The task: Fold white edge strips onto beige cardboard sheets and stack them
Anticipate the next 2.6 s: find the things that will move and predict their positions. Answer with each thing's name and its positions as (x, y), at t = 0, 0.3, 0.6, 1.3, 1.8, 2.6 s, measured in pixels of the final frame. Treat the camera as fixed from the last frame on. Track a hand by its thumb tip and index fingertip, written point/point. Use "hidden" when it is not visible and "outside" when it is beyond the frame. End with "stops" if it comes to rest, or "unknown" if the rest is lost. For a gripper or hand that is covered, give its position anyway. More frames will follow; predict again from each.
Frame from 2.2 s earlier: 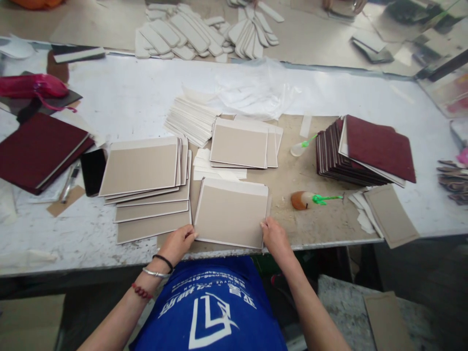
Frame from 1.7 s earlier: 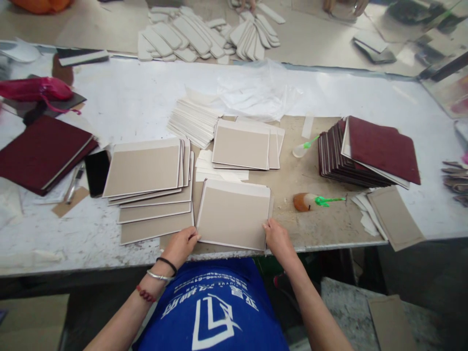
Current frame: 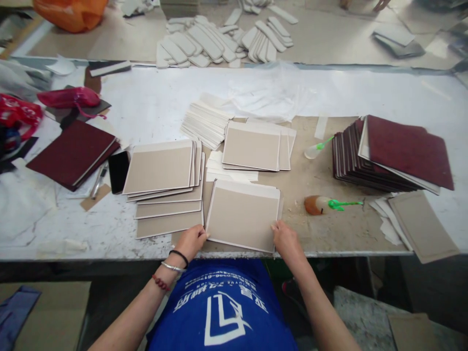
left hand: (207, 234)/(203, 240) (207, 234)/(204, 240) (207, 234)/(205, 237) (209, 241)/(212, 226) (209, 242)/(213, 229) (251, 226)/(251, 207)

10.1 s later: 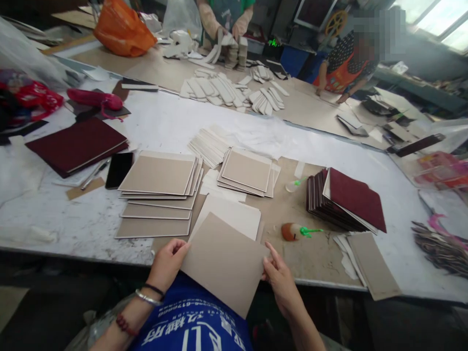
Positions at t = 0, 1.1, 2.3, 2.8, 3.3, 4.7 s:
beige cardboard sheet: (224, 262) (226, 233) stops
left hand: (192, 243)/(188, 250) (197, 228)/(195, 233) stops
right hand: (265, 254)/(267, 242) (248, 242)/(261, 227) (247, 241)/(258, 228) stops

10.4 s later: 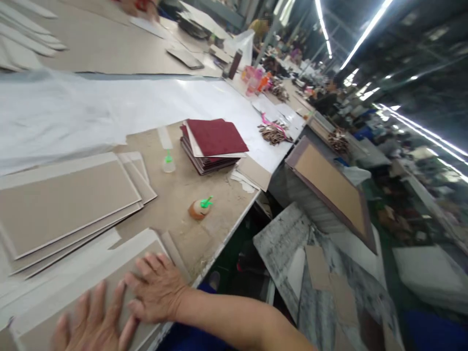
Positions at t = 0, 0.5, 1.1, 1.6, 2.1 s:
beige cardboard sheet: (102, 307) (114, 310) (125, 312) (126, 312) (116, 327)
right hand: (129, 309)/(128, 279) (196, 293)/(198, 282) (253, 249)/(245, 245) (189, 285)/(177, 280) (183, 285)/(177, 279)

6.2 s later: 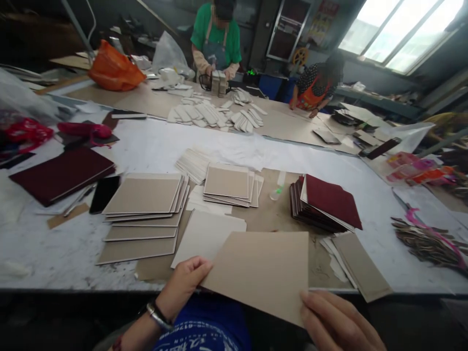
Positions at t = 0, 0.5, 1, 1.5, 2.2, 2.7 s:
beige cardboard sheet: (262, 273) (208, 246) stops
left hand: (216, 263)/(215, 272) (171, 252)/(171, 254) (177, 249)/(179, 252) (179, 248)/(180, 252) (180, 248)/(177, 255) (180, 248)/(177, 255)
right hand: (308, 326)/(296, 322) (242, 281)/(239, 271) (236, 274)/(238, 274) (236, 267)/(238, 272) stops

